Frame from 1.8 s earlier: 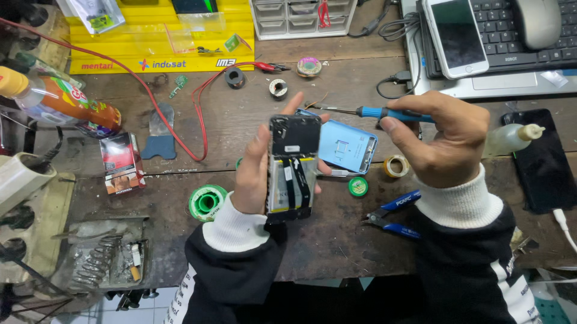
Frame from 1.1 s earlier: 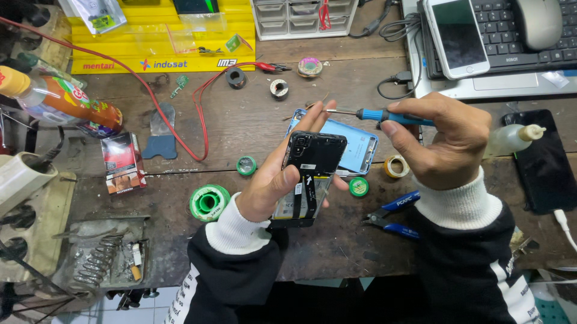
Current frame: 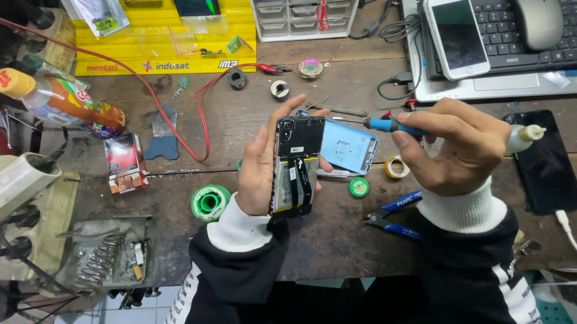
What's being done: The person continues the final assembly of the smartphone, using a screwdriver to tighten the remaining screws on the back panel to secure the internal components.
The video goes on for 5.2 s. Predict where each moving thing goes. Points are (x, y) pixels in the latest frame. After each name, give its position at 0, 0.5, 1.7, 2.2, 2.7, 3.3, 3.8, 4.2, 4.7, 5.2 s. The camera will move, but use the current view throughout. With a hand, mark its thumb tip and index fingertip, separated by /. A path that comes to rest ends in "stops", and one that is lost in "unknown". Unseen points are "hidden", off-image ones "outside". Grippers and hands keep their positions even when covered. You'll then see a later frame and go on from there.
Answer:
blue-handled screwdriver: (386, 125) (379, 130) (382, 128) (371, 124) (370, 123) (368, 127) (369, 126) (368, 124) (371, 127) (373, 125)
left hand: (264, 130)/(303, 98) (266, 128)/(312, 115) (268, 130)/(314, 117) (280, 135)/(306, 116) (284, 136)/(308, 116) (283, 134)/(308, 118) (285, 136)/(308, 118) (281, 136)/(306, 117) (279, 135)/(312, 118) (277, 135)/(312, 118)
right hand: (395, 127)/(404, 118) (386, 131)/(393, 121) (388, 128)/(392, 119) (379, 131)/(386, 104) (383, 129)/(396, 93) (379, 128)/(390, 97) (379, 128)/(389, 99) (380, 130)/(388, 98) (386, 123)/(390, 109) (384, 123)/(389, 98)

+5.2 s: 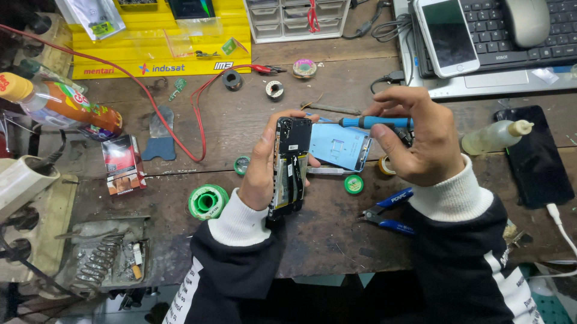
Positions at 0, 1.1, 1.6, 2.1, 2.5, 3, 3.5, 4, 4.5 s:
opened black smartphone: (290, 166) (289, 166) (287, 166) (266, 153) (268, 153) (278, 163) (291, 172) (289, 171) (288, 169)
blue-handled screwdriver: (362, 122) (360, 124) (358, 125) (364, 125) (354, 132) (363, 106) stops
left hand: (269, 134)/(303, 117) (270, 134)/(304, 117) (271, 135)/(301, 118) (227, 119)/(263, 99) (232, 121)/(264, 100) (247, 123)/(274, 89) (257, 147)/(294, 93) (258, 144)/(297, 94) (258, 144)/(308, 100)
right hand: (373, 121)/(377, 95) (366, 123)/(364, 109) (359, 126)/(356, 119) (360, 130)/(360, 120) (347, 137)/(349, 129) (366, 109)/(370, 103) (368, 112)/(370, 107) (368, 112)/(369, 108) (371, 111)/(374, 104)

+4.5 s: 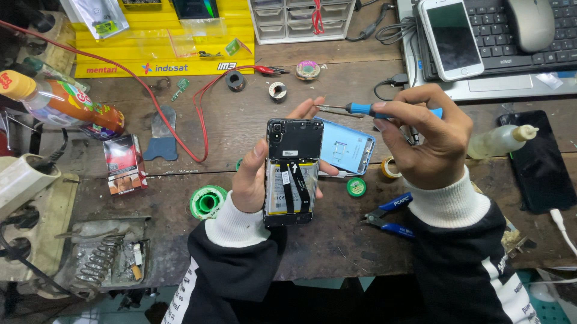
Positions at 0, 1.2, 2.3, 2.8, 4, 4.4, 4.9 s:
blue-handled screwdriver: (372, 110) (376, 109) (374, 115) (374, 114) (371, 133) (361, 142) (356, 144)
left hand: (263, 145)/(313, 101) (267, 152)/(306, 99) (265, 151)/(304, 100) (268, 154)/(313, 103) (249, 126)/(297, 108) (254, 127)/(298, 112) (258, 129)/(299, 114)
right hand: (377, 113)/(380, 106) (380, 112)/(384, 101) (377, 117)/(385, 106) (378, 116)/(383, 106) (378, 132)/(381, 129) (370, 143)/(371, 138) (363, 145)/(362, 140)

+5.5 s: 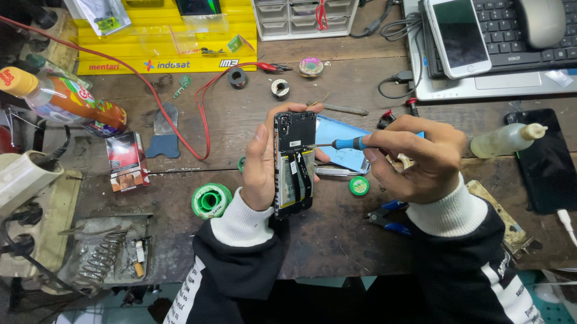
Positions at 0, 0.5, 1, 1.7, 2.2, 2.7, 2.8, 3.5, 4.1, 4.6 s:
left hand: (264, 128)/(304, 111) (268, 129)/(299, 110) (264, 131)/(296, 110) (264, 129)/(297, 108) (264, 128)/(296, 107) (268, 129)/(298, 109) (268, 131)/(296, 110) (272, 132)/(297, 110) (273, 132)/(298, 110) (270, 134)/(291, 101)
right hand: (367, 144)/(365, 140) (374, 149)/(374, 128) (373, 136)/(369, 137) (369, 138)/(362, 131) (368, 140)/(361, 132) (365, 139)/(358, 128) (364, 137)/(361, 136) (363, 140)/(360, 139) (357, 144)/(353, 136) (353, 146)/(351, 136)

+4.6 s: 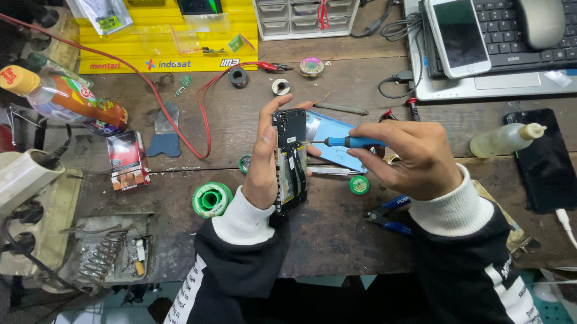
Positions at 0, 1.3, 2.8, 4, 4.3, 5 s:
opened black smartphone: (289, 160) (271, 148) (298, 170) (303, 172) (299, 168) (299, 167)
blue-handled screwdriver: (348, 142) (360, 135) (369, 115) (374, 122) (378, 120) (372, 133)
left hand: (270, 133)/(290, 100) (233, 122)/(251, 87) (259, 139)/(316, 95) (296, 153)/(318, 101) (270, 136)/(300, 94) (267, 127)/(315, 117)
right hand: (353, 145)/(350, 135) (362, 137)/(368, 134) (371, 121)/(381, 120) (375, 122)/(387, 118) (386, 124)/(397, 114) (387, 138)/(389, 131)

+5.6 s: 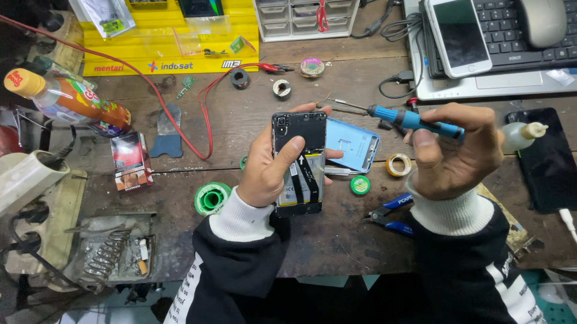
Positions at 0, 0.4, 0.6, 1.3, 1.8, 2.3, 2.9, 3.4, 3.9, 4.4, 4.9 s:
opened black smartphone: (298, 163) (287, 149) (271, 142) (265, 142) (266, 142) (267, 142) (251, 140) stops
blue-handled screwdriver: (398, 117) (388, 128) (373, 147) (359, 161) (349, 170) (346, 170) (334, 164) (332, 160) stops
left hand: (303, 140)/(315, 109) (288, 126)/(289, 94) (262, 117)/(259, 88) (255, 119)/(249, 86) (256, 118)/(251, 86) (258, 118)/(252, 86) (206, 127)/(230, 86) (201, 133)/(224, 88) (203, 133)/(226, 88) stops
right hand: (423, 128)/(432, 115) (412, 139)/(417, 123) (399, 151)/(397, 138) (373, 163)/(371, 162) (365, 171)/(361, 170) (364, 170)/(359, 171) (346, 164)/(354, 163) (342, 163)/(343, 157) (337, 166)/(333, 147) (336, 164)/(335, 153) (336, 162)/(340, 157)

